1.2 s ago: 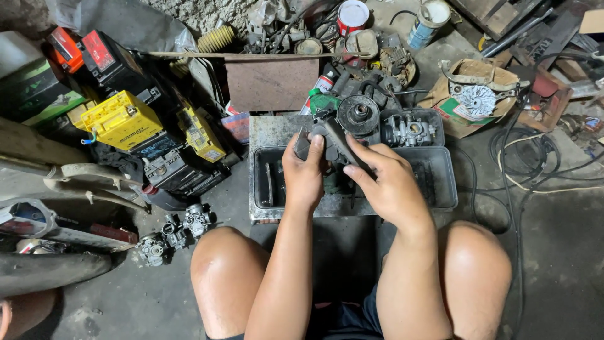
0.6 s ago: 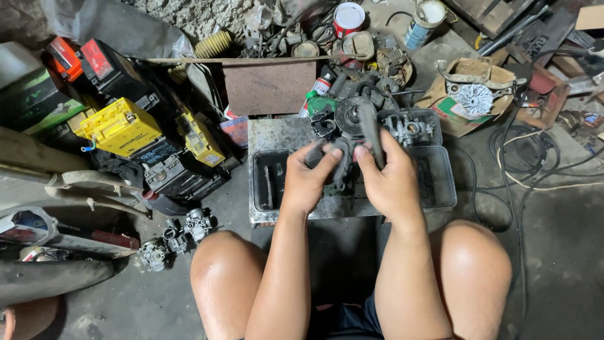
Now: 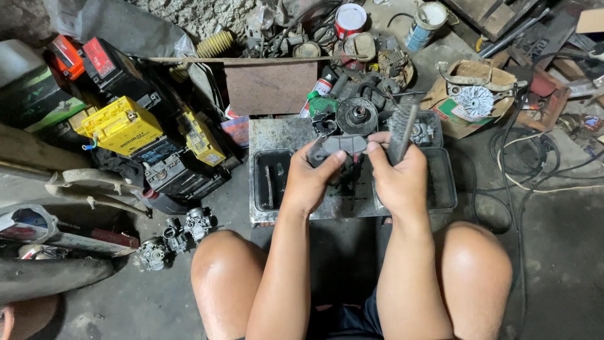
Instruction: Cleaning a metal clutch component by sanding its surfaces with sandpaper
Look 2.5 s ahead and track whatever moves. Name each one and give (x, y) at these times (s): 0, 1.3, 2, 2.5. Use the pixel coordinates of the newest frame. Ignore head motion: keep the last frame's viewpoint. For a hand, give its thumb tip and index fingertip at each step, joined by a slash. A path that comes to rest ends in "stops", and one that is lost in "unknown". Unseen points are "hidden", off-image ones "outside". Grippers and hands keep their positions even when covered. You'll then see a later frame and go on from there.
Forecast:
flat grey metal friction pad: (339, 146) (320, 144) (323, 149) (335, 146)
dark-handled wire brush: (401, 133) (354, 148) (360, 148) (380, 134)
left hand: (347, 154)/(339, 148) (336, 144)/(332, 154) (339, 141)/(344, 151) (331, 141)/(335, 155)
right hand: (373, 147)/(371, 140) (351, 160)/(353, 136) (356, 163)/(364, 136) (373, 142)/(381, 122)

